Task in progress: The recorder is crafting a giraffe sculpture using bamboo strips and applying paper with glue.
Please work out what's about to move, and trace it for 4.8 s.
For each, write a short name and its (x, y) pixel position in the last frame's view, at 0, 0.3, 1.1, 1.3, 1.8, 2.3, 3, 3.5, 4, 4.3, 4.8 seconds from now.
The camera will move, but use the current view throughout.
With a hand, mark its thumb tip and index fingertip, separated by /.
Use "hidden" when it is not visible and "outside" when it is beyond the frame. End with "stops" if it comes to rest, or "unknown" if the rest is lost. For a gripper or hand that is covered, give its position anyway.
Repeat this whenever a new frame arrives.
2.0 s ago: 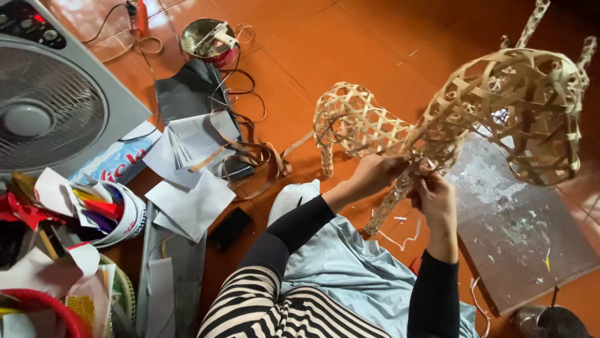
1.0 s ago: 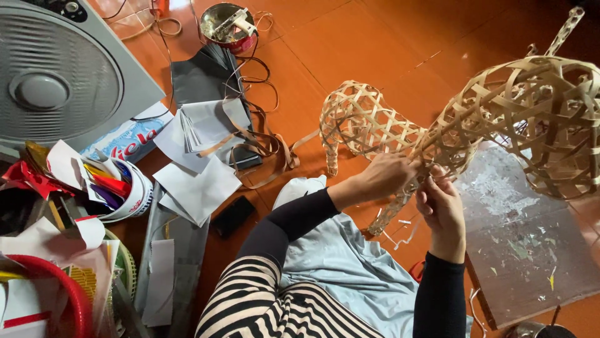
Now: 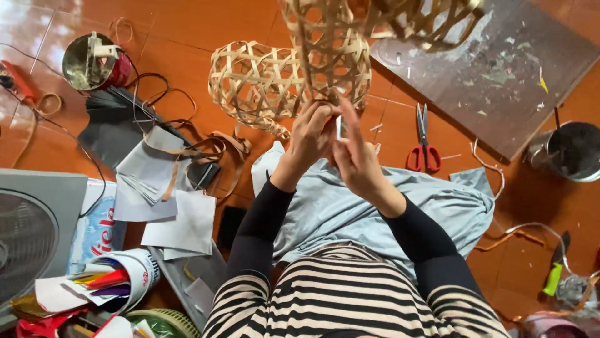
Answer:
white tying string: (338, 128) (331, 129) (328, 103) (328, 107) (316, 139) (340, 151) (380, 169) (384, 171) (390, 173) (414, 214) (329, 99)
left hand: (337, 121)/(335, 109) (329, 124)/(332, 113) (331, 113)/(327, 109) (327, 121)/(327, 109) (336, 120)/(330, 118) (334, 110)/(332, 106) (336, 120)/(334, 110) (329, 105)/(325, 96) (323, 111)/(317, 102) (326, 113)/(321, 105) (326, 108)/(323, 99)
right hand: (337, 145)/(346, 101) (344, 117)/(341, 108) (339, 113)/(329, 101) (336, 112)/(335, 107) (349, 102)/(351, 106) (337, 110)/(343, 104) (371, 120)/(349, 101) (331, 113)/(328, 104) (329, 115)/(328, 107) (337, 102)/(330, 101) (335, 106)/(328, 101)

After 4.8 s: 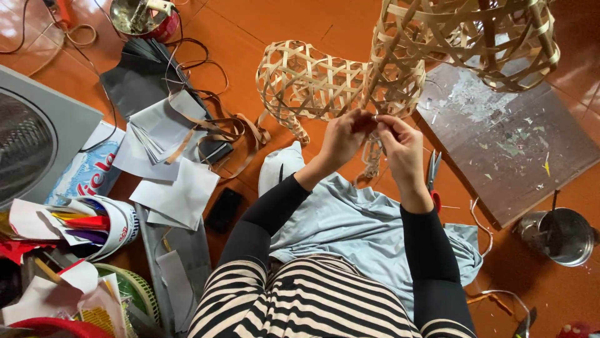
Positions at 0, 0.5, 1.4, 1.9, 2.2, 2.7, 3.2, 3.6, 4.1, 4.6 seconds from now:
woven bamboo giraffe frame: (392, 77) (392, 78) (338, 63) (337, 68) (343, 73) (351, 72) (346, 76) (355, 78) (389, 48) (388, 50)
red-handled scissors: (430, 186) (430, 186) (402, 177) (409, 181) (409, 183) (381, 188) (319, 145) (332, 148) (362, 196) (404, 188)
white tying string: (376, 117) (397, 121) (336, 121) (332, 117) (335, 114) (345, 122) (355, 157) (362, 180) (369, 206) (369, 206)
left hand: (370, 124)/(370, 116) (376, 128)/(371, 124) (327, 129)/(324, 121) (323, 129)/(321, 123) (328, 127)/(326, 123) (329, 129)/(328, 127) (327, 135)/(325, 127) (325, 135)/(323, 132) (373, 148)/(362, 118) (392, 111)/(388, 100)
right hand: (380, 125)/(375, 119) (406, 115)/(411, 110) (396, 185)/(402, 177) (404, 187)/(422, 180) (402, 190)/(419, 180) (378, 194)/(380, 189) (354, 167)/(331, 157) (347, 175)/(340, 162) (371, 205)/(371, 201) (407, 191)/(405, 189)

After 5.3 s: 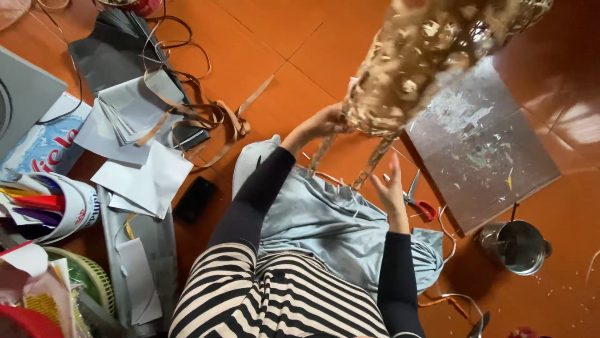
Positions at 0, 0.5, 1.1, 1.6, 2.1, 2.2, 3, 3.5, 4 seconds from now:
woven bamboo giraffe frame: (398, 75) (407, 101) (385, 107) (404, 96) (471, 96) (479, 121) (478, 162) (488, 142) (438, 106)
left hand: (354, 128)/(359, 119) (339, 123)/(340, 131) (335, 144)/(339, 125) (339, 137)/(344, 118) (346, 125)/(344, 96) (342, 111)/(334, 73) (315, 87)/(315, 78) (323, 104)/(323, 60) (347, 135)/(351, 115)
right hand: (371, 176)/(391, 155) (376, 156)/(387, 146) (375, 161)/(387, 146) (419, 106)/(464, 80) (431, 37)/outside (428, 35)/outside (442, 99)/(487, 57) (430, 133)/(463, 97) (418, 107)/(447, 75)

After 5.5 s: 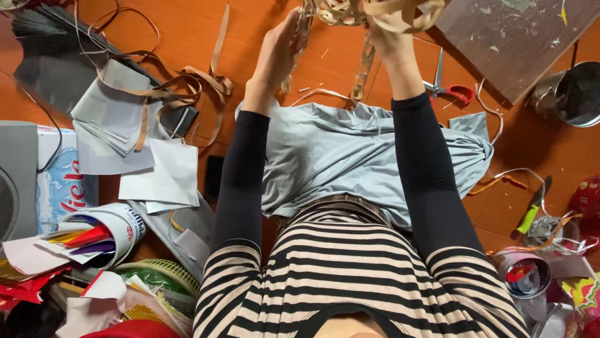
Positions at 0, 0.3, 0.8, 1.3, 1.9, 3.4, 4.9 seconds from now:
woven bamboo giraffe frame: (352, 11) outside outside (342, 41) (352, 17) outside outside
red-handled scissors: (438, 90) (438, 90) (438, 90) (438, 90) (438, 90) (438, 90) (447, 71)
left hand: (300, 37)/(302, 12) (291, 34)/(296, 12) (288, 21)/(301, 14) (296, 34)/(287, 28) (290, 14)/outside (286, 5)/outside outside
right hand: (370, 11)/(367, 10) (383, 11)/(379, 3) (371, 12)/(375, 14) (353, 45)/(353, 27) (326, 62)/(331, 49) (414, 48)/(421, 43) (415, 73)/(421, 67)

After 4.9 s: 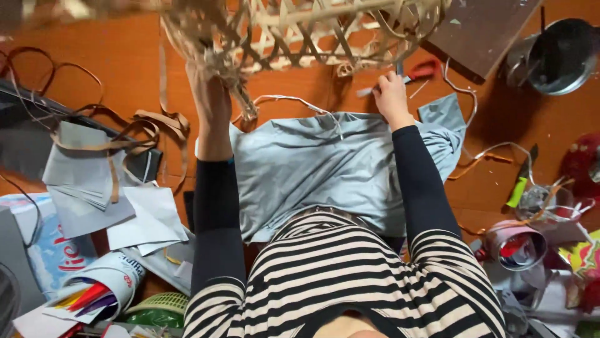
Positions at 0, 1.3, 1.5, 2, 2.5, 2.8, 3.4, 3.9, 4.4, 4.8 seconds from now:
woven bamboo giraffe frame: (262, 33) (237, 104) (253, 92) (226, 88) (226, 88) (226, 88) (226, 88) (226, 88) (272, 18) (283, 36)
red-handled scissors: (405, 79) (396, 88) stops
white tying string: (337, 125) (337, 125) (337, 125) (330, 118) (303, 142) (313, 134) (300, 154) (296, 117) (279, 75) (284, 78)
left hand: (215, 57)/(216, 46) (240, 68)/(245, 56) (240, 63)/(234, 42) (247, 144)/(245, 143) (299, 154)/(294, 143) (292, 144)/(294, 140) (293, 158)/(293, 152) (247, 112)/(248, 101) (279, 79)/(269, 71) (273, 82)/(257, 65)
right hand: (374, 88)/(379, 81) (367, 51)/(377, 36) (376, 49)/(381, 32) (329, 114)/(337, 110) (308, 152)/(305, 149) (344, 130)/(333, 127) (290, 165)/(287, 154) (303, 124)/(305, 127) (287, 83)/(293, 89) (288, 84)/(296, 91)

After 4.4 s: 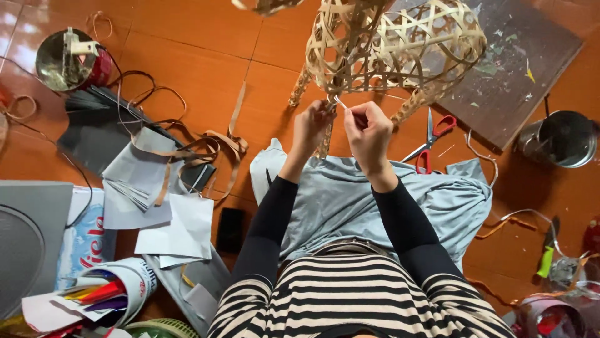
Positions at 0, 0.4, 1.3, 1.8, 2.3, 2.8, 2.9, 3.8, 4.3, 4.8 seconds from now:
woven bamboo giraffe frame: (366, 45) (383, 47) (402, 52) (395, 54) (392, 55) (388, 56) (386, 56) (379, 59) (372, 58) (357, 45)
white tying string: (341, 103) (377, 99) (367, 107) (361, 107) (360, 104) (358, 111) (358, 110) (359, 101) (350, 99) (333, 99)
left hand: (335, 113)/(327, 106) (331, 112)/(322, 97) (326, 92)/(331, 97) (327, 93)/(331, 95) (327, 92)/(330, 96) (328, 92)/(331, 97) (328, 92)/(330, 98) (326, 93)/(331, 96) (327, 92)/(329, 101) (327, 88)/(325, 97)
right hand: (348, 109)/(352, 114) (349, 109)/(355, 115) (345, 109)/(352, 114) (338, 109)/(346, 114) (340, 110)/(344, 105) (341, 112)/(347, 111) (342, 111)/(349, 112) (342, 103)/(356, 94) (339, 100)/(339, 83) (339, 94)/(334, 94)

